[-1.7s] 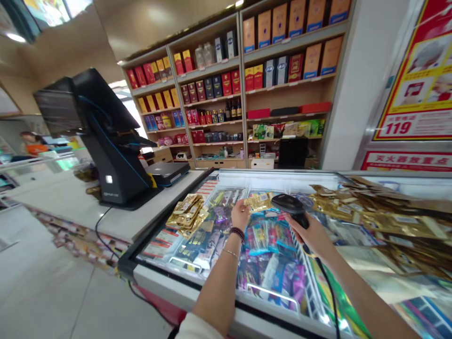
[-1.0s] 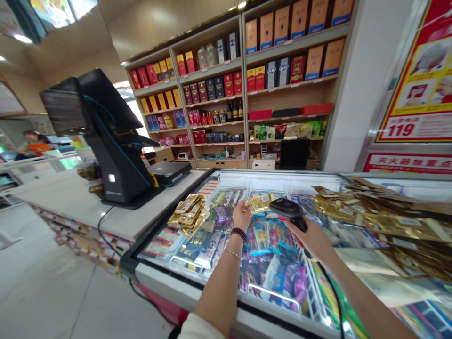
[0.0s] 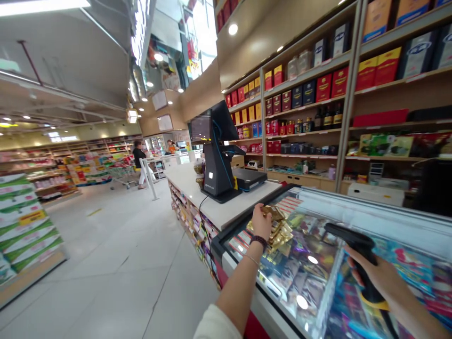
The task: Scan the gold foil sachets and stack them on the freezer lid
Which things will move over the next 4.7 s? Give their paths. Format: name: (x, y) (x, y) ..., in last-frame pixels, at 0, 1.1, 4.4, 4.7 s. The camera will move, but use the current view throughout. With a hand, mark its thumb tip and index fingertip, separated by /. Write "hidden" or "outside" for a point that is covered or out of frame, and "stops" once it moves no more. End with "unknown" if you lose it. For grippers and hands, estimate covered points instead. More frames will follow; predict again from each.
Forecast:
black handheld barcode scanner: hidden hidden (360, 253) (372, 258)
left hand: (268, 216)/(264, 205) outside (270, 226)/(270, 219) (276, 225)/(273, 218)

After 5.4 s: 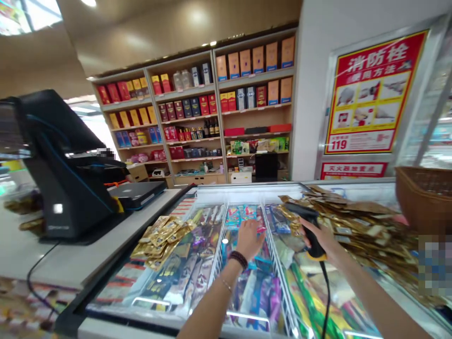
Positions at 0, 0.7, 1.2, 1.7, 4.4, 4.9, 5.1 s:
black handheld barcode scanner: (276, 225) (338, 224) (289, 223) (282, 226) (350, 221) (348, 221) (335, 223)
gold foil sachet: hidden (284, 219) (248, 217) (247, 217) hidden hidden hidden
gold foil sachet: hidden hidden hidden hidden (291, 209) (280, 213) (270, 214)
left hand: (262, 232)/(263, 226) (280, 225)/(276, 215) (243, 221)/(240, 216) (241, 220)/(238, 217) (289, 215)/(287, 207) (281, 215)/(274, 207) unknown

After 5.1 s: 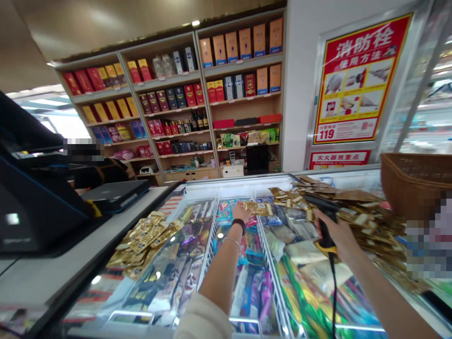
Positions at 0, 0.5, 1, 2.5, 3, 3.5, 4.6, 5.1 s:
black handheld barcode scanner: (325, 215) (258, 212) (260, 219) hidden (232, 217) (299, 210) (351, 211) (322, 207)
gold foil sachet: (261, 208) (231, 213) (230, 213) (144, 233) (147, 231) hidden hidden hidden
gold foil sachet: hidden hidden hidden hidden hidden hidden (293, 210) (259, 210)
right hand: (306, 209)/(317, 219) (246, 212)/(257, 219) (249, 222)/(259, 235) unknown

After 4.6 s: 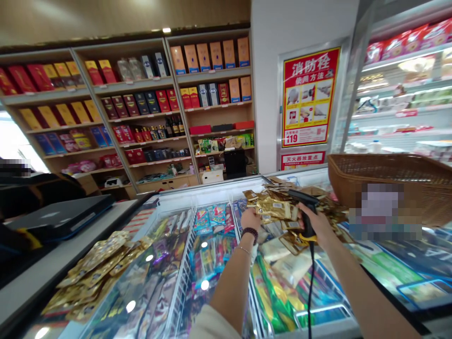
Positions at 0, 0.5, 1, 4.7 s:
black handheld barcode scanner: (306, 207) (284, 207) (225, 225) (234, 218)
gold foil sachet: (263, 211) (232, 216) (198, 221) hidden
right hand: (292, 203)/(299, 210) (269, 205)/(280, 215) (212, 226)/(224, 235) (221, 217)/(229, 222)

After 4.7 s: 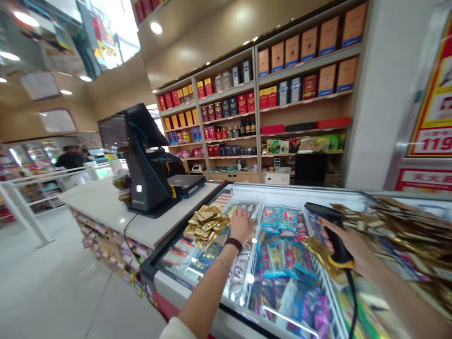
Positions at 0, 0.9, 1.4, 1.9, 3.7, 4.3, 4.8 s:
black handheld barcode scanner: (332, 226) (365, 241) (324, 227) (322, 235) (285, 219) (425, 228) (440, 249)
gold foil sachet: (317, 250) (296, 227) (282, 219) (279, 218) (218, 210) hidden hidden
left hand: (252, 219)/(251, 214) (297, 227)/(286, 219) (279, 215)/(272, 215) (275, 213)/(270, 211) (217, 204)/(208, 199) (300, 221)/(300, 213) (352, 236)/(332, 223)
right hand: (314, 219)/(322, 228) (344, 234)/(353, 245) (308, 230)/(322, 246) (307, 238)/(322, 257) (273, 219)/(282, 225) (397, 222)/(400, 226) (408, 233)/(419, 245)

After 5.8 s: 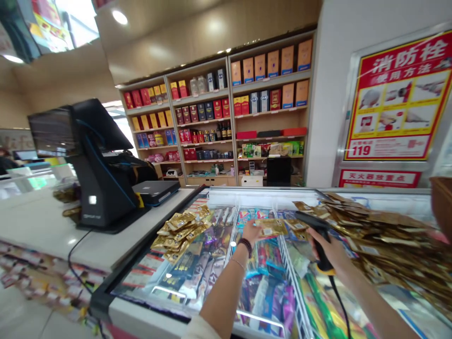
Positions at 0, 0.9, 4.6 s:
black handheld barcode scanner: (319, 234) (270, 239) hidden
gold foil sachet: (271, 227) (243, 218) hidden
left hand: (268, 220)/(264, 222) (234, 220)/(238, 218) (241, 217)/(237, 220)
right hand: (302, 229)/(312, 240) (262, 248)/(275, 258) unknown

